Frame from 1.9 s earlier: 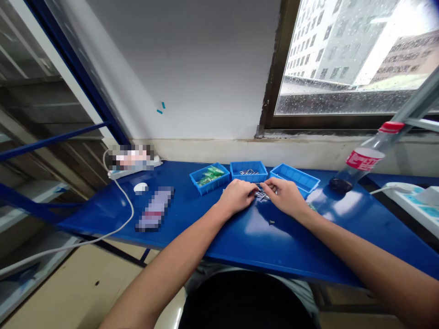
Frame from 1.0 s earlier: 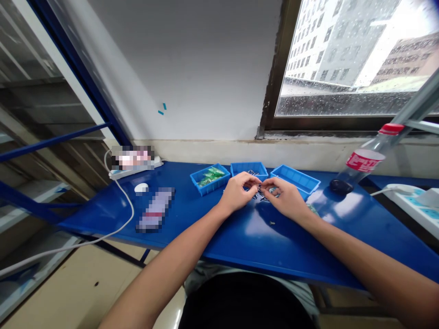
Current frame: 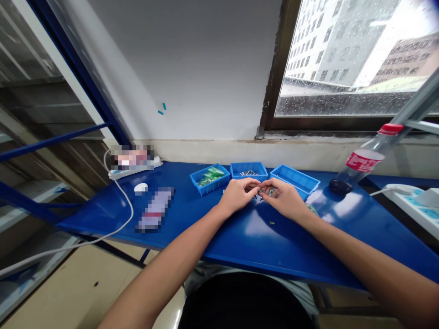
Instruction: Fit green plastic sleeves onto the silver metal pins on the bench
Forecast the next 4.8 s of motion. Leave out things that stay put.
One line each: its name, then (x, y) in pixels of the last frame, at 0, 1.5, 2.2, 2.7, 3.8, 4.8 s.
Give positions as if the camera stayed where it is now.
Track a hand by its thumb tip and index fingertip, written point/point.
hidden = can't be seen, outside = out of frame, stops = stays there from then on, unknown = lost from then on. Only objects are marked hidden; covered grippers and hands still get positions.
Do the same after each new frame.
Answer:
left hand: (260, 190)/(263, 186) (263, 188)/(265, 187) (264, 186)/(261, 185) (260, 201)/(262, 192) (259, 184)/(261, 184) (258, 191)/(260, 173)
right hand: (259, 192)/(261, 189) (260, 190)/(263, 193) (260, 190)/(256, 191) (265, 177)/(264, 182) (263, 189)/(262, 187) (261, 191)/(258, 188)

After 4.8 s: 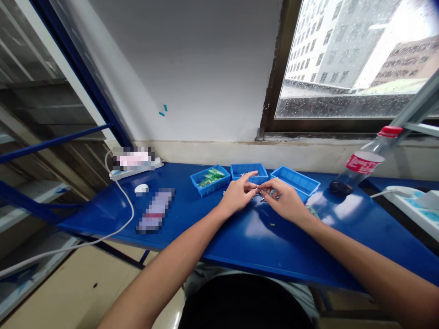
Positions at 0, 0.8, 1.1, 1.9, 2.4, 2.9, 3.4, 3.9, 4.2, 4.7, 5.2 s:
left hand: (258, 192)/(260, 174) (259, 189)/(258, 169) (263, 187)/(264, 187) (264, 188)/(264, 187) (265, 190)/(265, 187) (263, 187)/(255, 186) (245, 174)/(243, 173) (247, 179)/(251, 176) (250, 181)/(250, 176) (250, 179)/(252, 179) (255, 183)/(258, 184)
right hand: (261, 192)/(259, 190) (262, 190)/(261, 193) (261, 190)/(261, 192) (260, 191)/(257, 193) (260, 191)/(261, 193) (260, 191)/(259, 192) (259, 192)/(259, 194) (259, 194)/(258, 196) (256, 204)/(249, 197) (251, 212)/(240, 210) (256, 201)/(252, 205)

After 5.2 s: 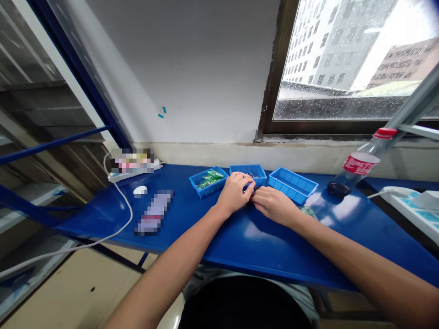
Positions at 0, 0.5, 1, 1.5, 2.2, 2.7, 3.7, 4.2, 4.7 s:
left hand: (254, 185)/(257, 185) (255, 188)/(260, 182) (259, 191)/(261, 188) (257, 193)/(260, 188) (262, 193)/(263, 192) (255, 196)/(262, 188) (256, 195)/(260, 191) (261, 191)/(261, 192) (256, 195)/(261, 191)
right hand: (255, 203)/(251, 206) (263, 192)/(259, 191) (262, 191)/(261, 189) (260, 192)/(261, 191) (261, 194)/(260, 191) (259, 193)/(260, 192) (260, 191)/(261, 190) (262, 193)/(261, 191) (259, 191)/(261, 191)

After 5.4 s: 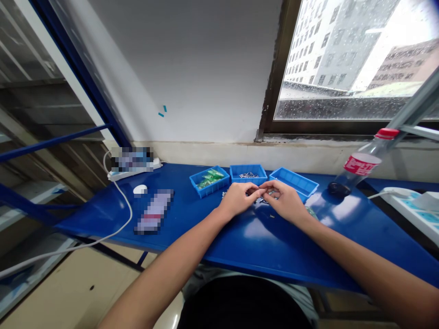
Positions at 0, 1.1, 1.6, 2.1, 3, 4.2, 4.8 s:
small clear green plastic bag: hidden hidden hidden hidden (273, 198) hidden (295, 211)
left hand: (264, 192)/(262, 194) (263, 190)/(262, 195) (258, 194)/(263, 191) (258, 190)/(259, 180) (222, 172)/(226, 170) (281, 171)/(282, 171) (311, 237)/(312, 220)
right hand: (263, 193)/(261, 190) (264, 193)/(262, 190) (260, 191)/(261, 190) (261, 191)/(265, 187) (259, 194)/(258, 191) (269, 198)/(263, 196) (282, 179)/(278, 173)

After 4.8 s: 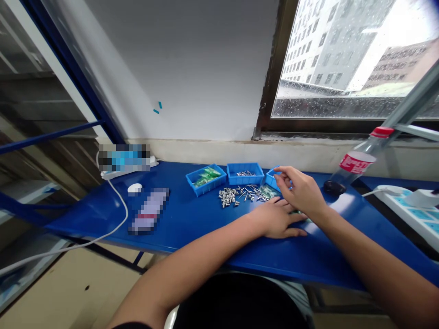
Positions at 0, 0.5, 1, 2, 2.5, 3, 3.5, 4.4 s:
small clear green plastic bag: (291, 209) (278, 206) (262, 182) (259, 179) (259, 182) stops
small clear green plastic bag: (302, 218) (281, 212) (258, 203) stops
left hand: (307, 235)/(308, 218) (273, 216)/(276, 213) (259, 188)/(264, 183) (255, 180)/(262, 177) (259, 183)/(258, 170) (258, 183)/(263, 179) (260, 184)/(260, 171) (260, 181)/(257, 174)
right hand: (278, 178)/(274, 171) (275, 180)/(271, 175) (271, 180)/(267, 178) (267, 181)/(263, 174) (263, 185)/(263, 179) (266, 182)/(263, 179) (263, 185)/(265, 182) (265, 183)/(266, 183)

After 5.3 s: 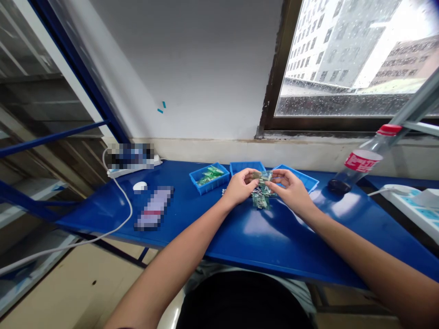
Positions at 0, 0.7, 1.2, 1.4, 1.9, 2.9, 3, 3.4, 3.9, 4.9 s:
small clear green plastic bag: (261, 177) (215, 162) (215, 171) stops
small clear green plastic bag: (261, 201) (261, 201) (260, 201) (264, 199) (265, 183) (269, 180) (265, 178) (257, 178) stops
left hand: (260, 182)/(261, 175) (216, 164)/(221, 162) (213, 172)/(213, 170) (213, 169)/(212, 167) (263, 190)/(267, 174) (270, 188)/(266, 180) (271, 189)/(266, 177) (259, 181)/(261, 178) (261, 183)/(259, 171) (262, 185)/(262, 171)
right hand: (267, 183)/(271, 176) (260, 193)/(259, 187) (257, 205)/(255, 205) (259, 197)/(258, 201) (272, 176)/(269, 181) (266, 184)/(270, 177) (264, 188)/(267, 178) (266, 185)/(266, 179) (266, 183)/(268, 179) (263, 188)/(263, 183)

